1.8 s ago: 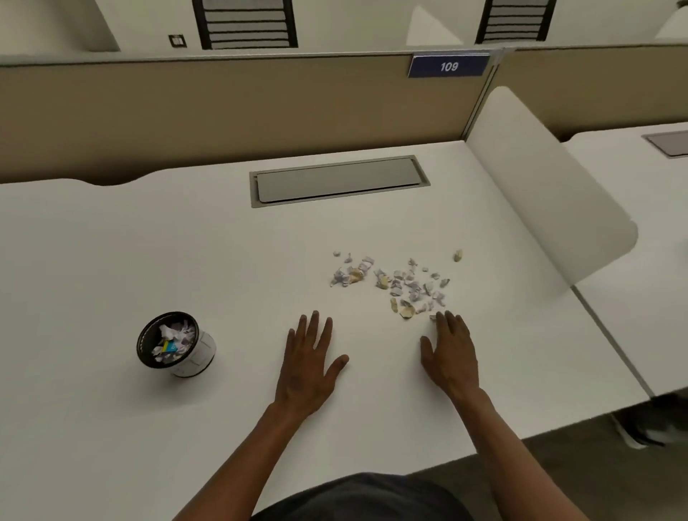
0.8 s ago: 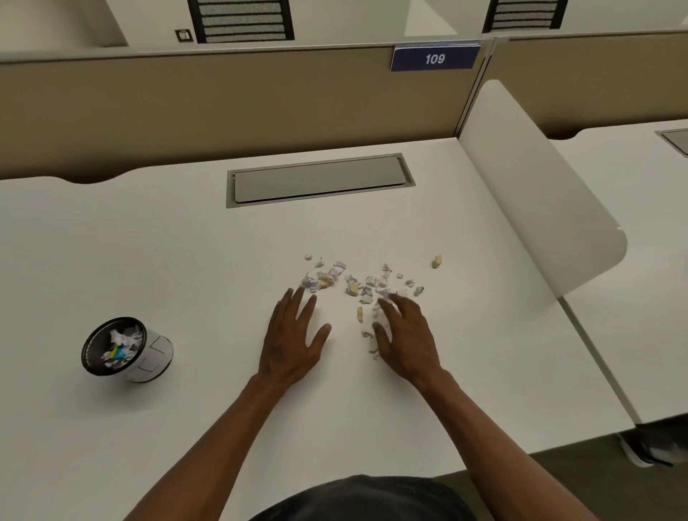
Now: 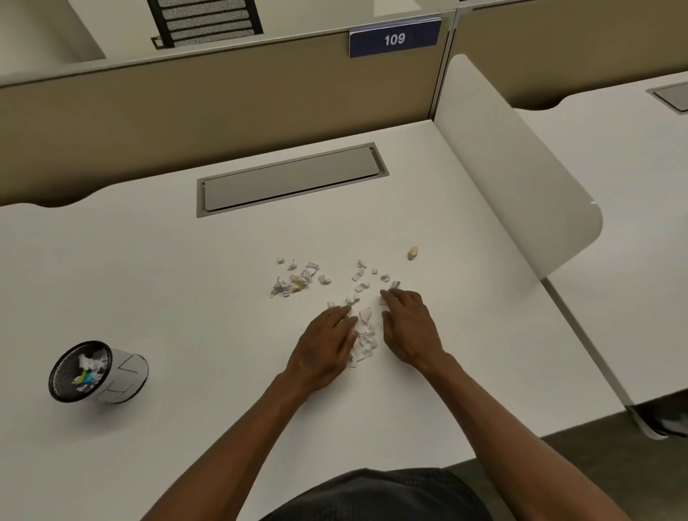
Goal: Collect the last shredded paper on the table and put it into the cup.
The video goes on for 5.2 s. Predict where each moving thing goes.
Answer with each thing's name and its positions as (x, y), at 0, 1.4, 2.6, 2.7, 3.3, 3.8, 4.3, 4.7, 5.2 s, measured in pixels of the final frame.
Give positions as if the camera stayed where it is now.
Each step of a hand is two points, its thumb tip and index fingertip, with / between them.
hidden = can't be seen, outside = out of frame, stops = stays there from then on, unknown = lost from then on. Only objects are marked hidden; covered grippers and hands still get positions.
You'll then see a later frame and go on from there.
large bunch of shredded paper: (362, 333) (354, 342) (273, 343) (249, 346) (77, 355) (72, 372) (79, 371) stops
left hand: (352, 331)/(353, 317) (351, 363)/(339, 314) (271, 357)/(268, 335) (245, 363)/(241, 340) (78, 372)/(66, 355) (62, 389)/(33, 365) (95, 398)/(73, 373) (185, 379)/(179, 355) (268, 305)/(265, 282)
right hand: (388, 314)/(385, 292) (364, 372)/(367, 311) (271, 354)/(268, 340) (249, 361)/(243, 346) (75, 371)/(73, 351) (95, 364)/(67, 344) (125, 375)/(105, 356) (307, 365)/(313, 341) (317, 363)/(310, 360)

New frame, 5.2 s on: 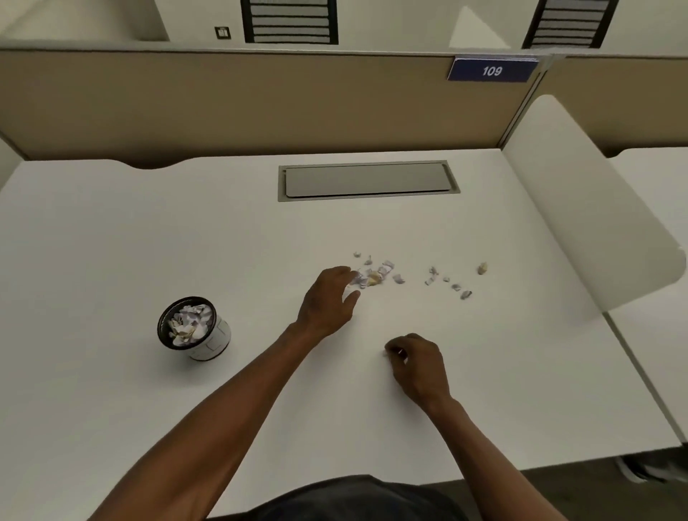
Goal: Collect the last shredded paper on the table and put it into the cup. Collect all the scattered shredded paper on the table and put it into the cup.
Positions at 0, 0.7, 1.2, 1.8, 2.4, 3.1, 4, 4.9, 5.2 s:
bunch of white and yellow paper shreds: (372, 276) (375, 290) (363, 316) (363, 318) (362, 318) (360, 316) (230, 299) (188, 323) (188, 323)
left hand: (356, 293)/(354, 271) (359, 324)/(363, 300) (363, 262)/(361, 242) (354, 304)/(360, 292) (361, 333)/(351, 289) (345, 321)/(354, 312) (224, 307)/(219, 291) (210, 361)/(168, 312) (217, 361)/(175, 310)
right hand: (394, 355)/(386, 351) (389, 281)/(385, 260) (391, 306)/(381, 284) (374, 307)/(368, 286) (367, 337)/(377, 292) (355, 324)/(357, 311) (223, 314)/(224, 300) (203, 348)/(185, 304) (208, 346)/(185, 306)

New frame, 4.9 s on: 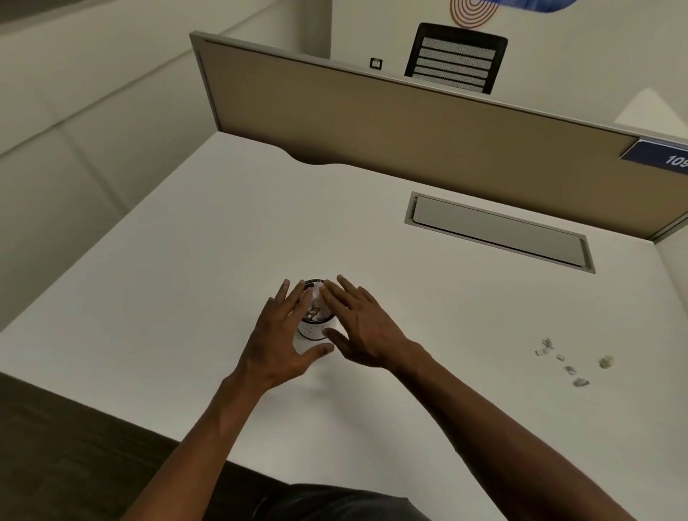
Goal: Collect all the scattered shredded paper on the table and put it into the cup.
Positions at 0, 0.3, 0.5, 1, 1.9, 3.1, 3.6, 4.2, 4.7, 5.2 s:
small bunch of paper scraps: (565, 361) (565, 361) (565, 361) (565, 361) (565, 361) (563, 368) (553, 372) (537, 329) (398, 279) (319, 297)
left hand: (333, 343)/(311, 287) (337, 345)/(315, 288) (366, 350)/(338, 293) (465, 391)/(461, 344) (537, 357)/(528, 325) (555, 385)/(551, 346) (549, 372)/(552, 371) (538, 330)/(534, 321) (396, 284)/(395, 271) (309, 295)/(318, 285)
right hand: (326, 329)/(325, 286) (330, 328)/(325, 287) (364, 333)/(372, 298) (513, 388)/(535, 370) (603, 373)/(622, 359) (561, 395)/(575, 358) (554, 372)/(551, 374) (534, 331)/(528, 324) (398, 283)/(393, 275) (331, 297)/(327, 285)

